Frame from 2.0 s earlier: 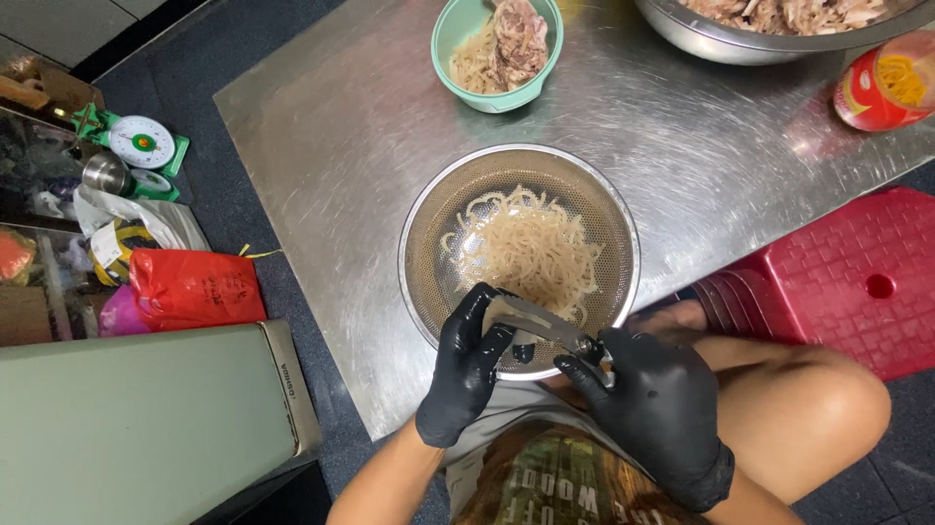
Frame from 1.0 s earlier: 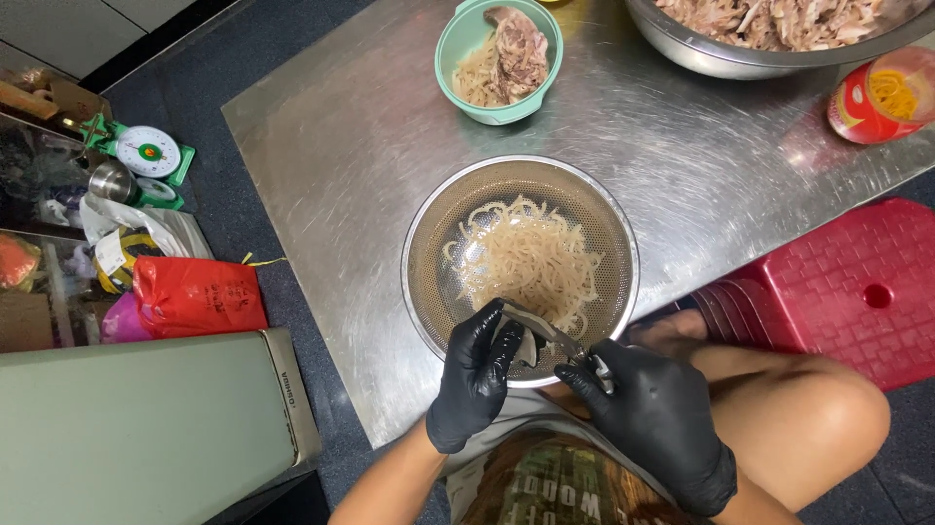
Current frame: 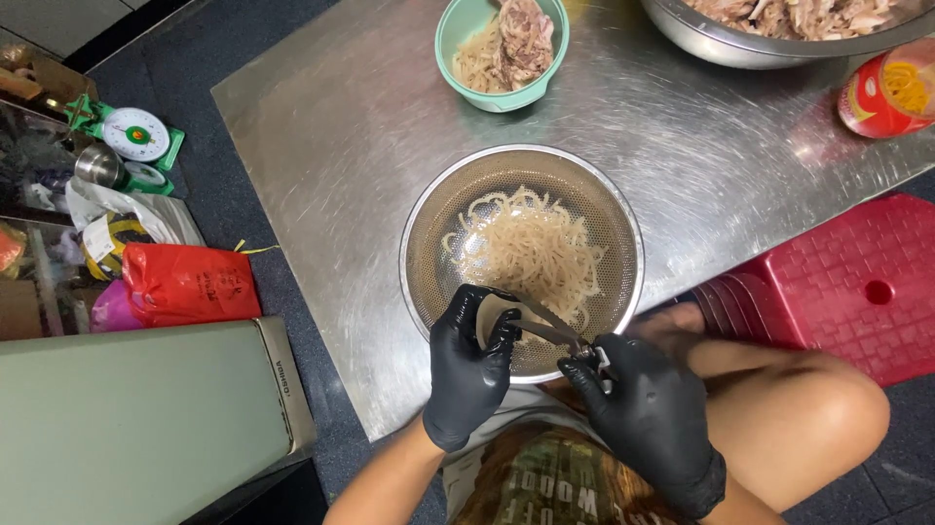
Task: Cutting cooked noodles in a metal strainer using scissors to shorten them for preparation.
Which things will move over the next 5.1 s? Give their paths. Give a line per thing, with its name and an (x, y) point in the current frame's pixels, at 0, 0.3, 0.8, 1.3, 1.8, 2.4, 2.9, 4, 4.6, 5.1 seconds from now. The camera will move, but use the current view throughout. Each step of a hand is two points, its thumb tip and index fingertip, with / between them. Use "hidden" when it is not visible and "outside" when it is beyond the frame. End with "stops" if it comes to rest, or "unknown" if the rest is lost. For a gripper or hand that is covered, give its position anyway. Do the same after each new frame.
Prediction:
metal kitchen scissors: (574, 344) (573, 343) (573, 340) (572, 346) (569, 351) (565, 350) (584, 333) (581, 365) (574, 363) (572, 360)
pale flat piece of noodle sheet or cooked skin: (492, 314) (489, 315) (494, 315) (509, 324) (523, 337) (520, 339) (485, 314) (523, 332) stops
left hand: (513, 309)/(514, 311) (509, 308)/(513, 322) (517, 314)/(527, 312) (529, 324)/(547, 316) (519, 325)/(548, 346) (516, 322)/(539, 346) (507, 318)/(507, 310) stops
right hand: (572, 360)/(591, 363) (569, 357)/(592, 363) (568, 359)/(595, 360) (564, 364)/(590, 364) (559, 367)/(584, 370) (557, 368)/(588, 377) (580, 358)/(601, 357) (571, 379)/(574, 361) (569, 379)/(576, 365) (566, 379)/(585, 389)

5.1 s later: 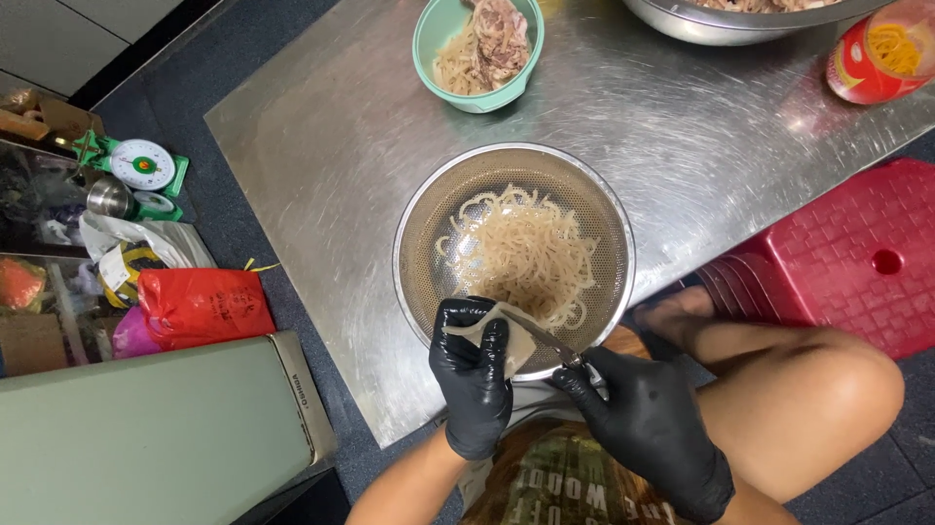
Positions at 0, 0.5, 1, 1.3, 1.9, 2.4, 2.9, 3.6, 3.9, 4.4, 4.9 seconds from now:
pale flat piece of noodle sheet or cooked skin: (510, 332) (511, 333) (503, 333) (503, 333) (520, 347) (492, 326) (495, 334) (501, 332) (504, 335) (510, 336) (497, 330)
left hand: (495, 316)/(495, 317) (496, 318)/(495, 319) (486, 325)/(491, 321) (486, 319)/(487, 318) (513, 326)/(509, 333) (476, 324)/(480, 317) (482, 327)/(494, 327) (485, 322)/(492, 320) (488, 317)/(494, 319) (494, 318)/(500, 328) (476, 321)/(487, 316)
right hand: (562, 374)/(583, 382) (561, 369)/(590, 385) (563, 376)/(579, 383) (560, 375)/(578, 380) (558, 372)/(580, 375) (561, 378)/(568, 358) (562, 375)/(572, 373) (559, 373)/(586, 385) (556, 372)/(585, 380) (556, 368)/(584, 376) (564, 377)/(568, 354)

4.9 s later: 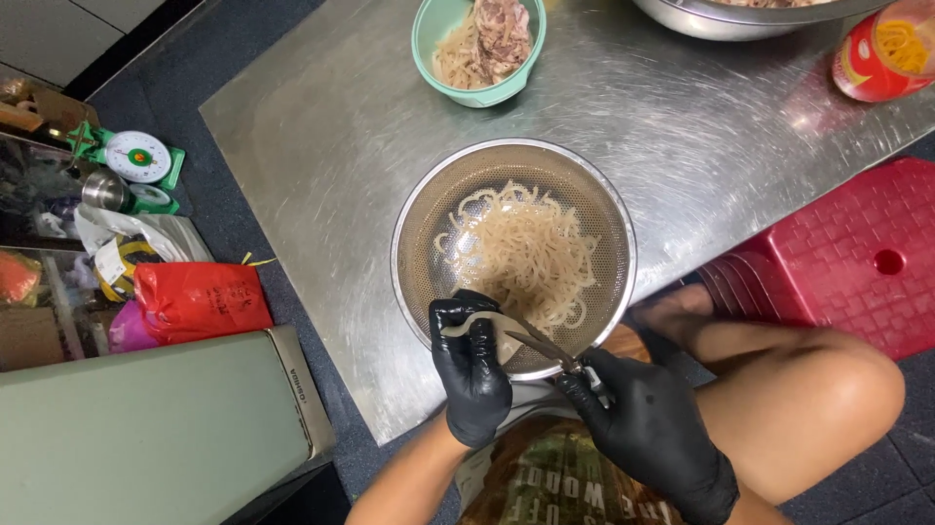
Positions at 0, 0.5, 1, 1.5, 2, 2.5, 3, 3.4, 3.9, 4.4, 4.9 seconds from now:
left hand: (477, 320)/(488, 315) (470, 320)/(484, 324) (480, 322)/(493, 327) (462, 319)/(476, 329) (464, 322)/(481, 327) (472, 323)/(490, 326) (479, 324)/(491, 331) (454, 313)/(478, 319) stops
right hand: (565, 377)/(569, 353) (562, 382)/(564, 366) (558, 374)/(574, 380) (559, 382)/(559, 354) (553, 378)/(566, 373) (557, 374)/(576, 382) (547, 367)/(575, 384) (549, 378)/(579, 394) (550, 372)/(583, 396) (551, 377)/(573, 384) (546, 376)/(570, 378)

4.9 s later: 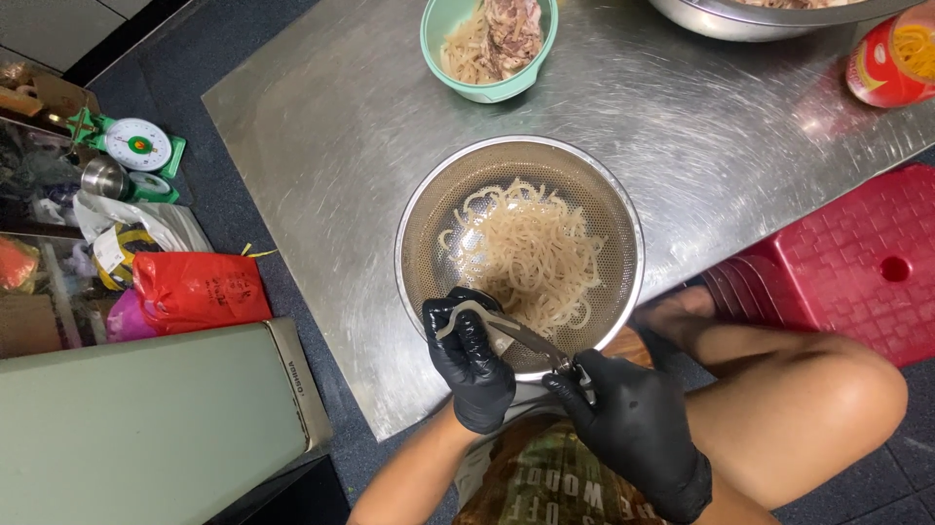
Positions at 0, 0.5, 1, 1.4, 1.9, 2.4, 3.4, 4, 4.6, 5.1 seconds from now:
pale flat piece of noodle sheet or cooked skin: (489, 325) (497, 330) (510, 335) (486, 324) (484, 321) (484, 323) (500, 328) (506, 335) (508, 336) (486, 328)
left hand: (463, 314)/(482, 322) (471, 317)/(494, 317) (485, 322)/(505, 336) (460, 313)/(477, 322) (462, 313)/(475, 318) (460, 309)/(486, 314) (479, 321)/(498, 318) (481, 327)/(494, 328) (479, 323)/(495, 330) (464, 318)/(482, 323)
right hand: (551, 377)/(575, 379) (553, 373)/(576, 383) (554, 368)/(577, 382) (556, 377)/(581, 394) (553, 373)/(588, 395) (556, 377)/(577, 376) (554, 371)/(570, 375) (550, 373)/(566, 375) (551, 371)/(566, 376) (557, 377)/(580, 390)

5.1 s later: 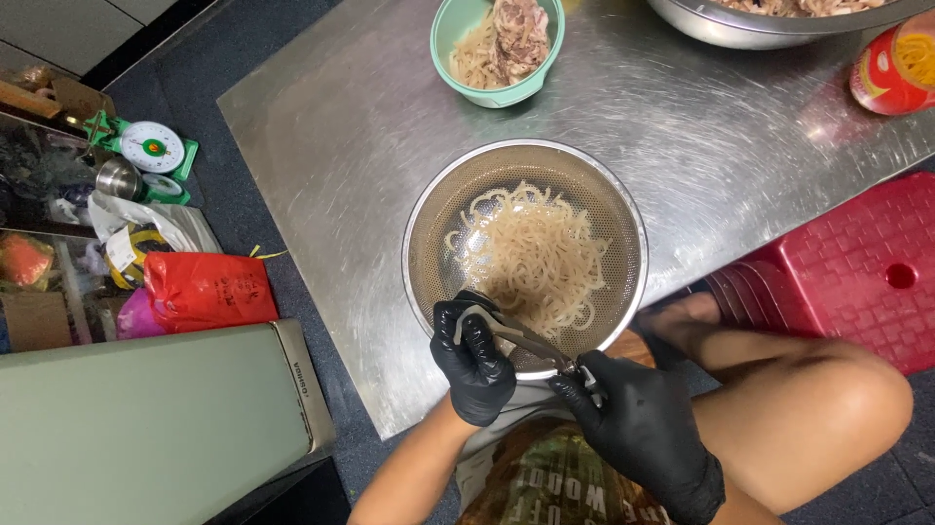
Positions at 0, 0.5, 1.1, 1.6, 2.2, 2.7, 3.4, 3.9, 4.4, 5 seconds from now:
pale flat piece of noodle sheet or cooked skin: (491, 325) (484, 318) (488, 321) (499, 325) (508, 326) (512, 331) (518, 336) (492, 319) (493, 319) (501, 322)
left hand: (470, 315)/(488, 321) (466, 312)/(486, 317) (463, 309)/(485, 317) (473, 318)/(489, 316) (494, 326)/(507, 315) (493, 328)/(512, 320) (493, 327)/(507, 333) (473, 317)/(486, 310) (478, 317)/(488, 309) (487, 323)/(496, 316)
right hand: (560, 376)/(583, 390) (562, 375)/(588, 383) (563, 374)/(587, 379) (559, 374)/(583, 380) (560, 370)/(582, 372) (558, 372)/(574, 371) (555, 369)/(567, 372) (561, 375)/(587, 379) (564, 373)/(589, 375) (561, 368)/(584, 370)

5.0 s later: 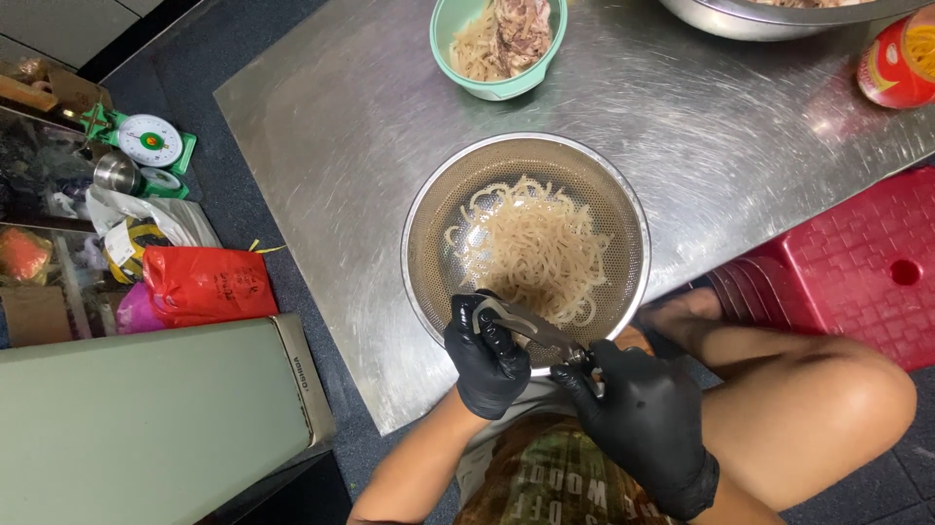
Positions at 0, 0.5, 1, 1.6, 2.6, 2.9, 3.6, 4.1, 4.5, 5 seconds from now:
pale flat piece of noodle sheet or cooked skin: (501, 319) (511, 324) (524, 329) (522, 323) (511, 320) (519, 328) (528, 335) (538, 337) (508, 317) (504, 320)
left hand: (487, 320)/(496, 313) (493, 327)/(498, 308) (500, 319)/(511, 319) (495, 312)/(508, 314) (488, 306)/(511, 304) (498, 311)/(519, 313) (510, 310)/(515, 339) (523, 316)/(531, 341) (493, 314)/(505, 305) (486, 324)/(503, 309)
right hand: (562, 366)/(584, 367) (560, 364)/(581, 375) (562, 361)/(586, 373) (569, 355)/(584, 362) (569, 373)/(585, 384) (565, 371)/(592, 386) (567, 367)/(590, 380) (567, 361)/(585, 374) (568, 373)/(587, 380) (569, 375)/(586, 384)

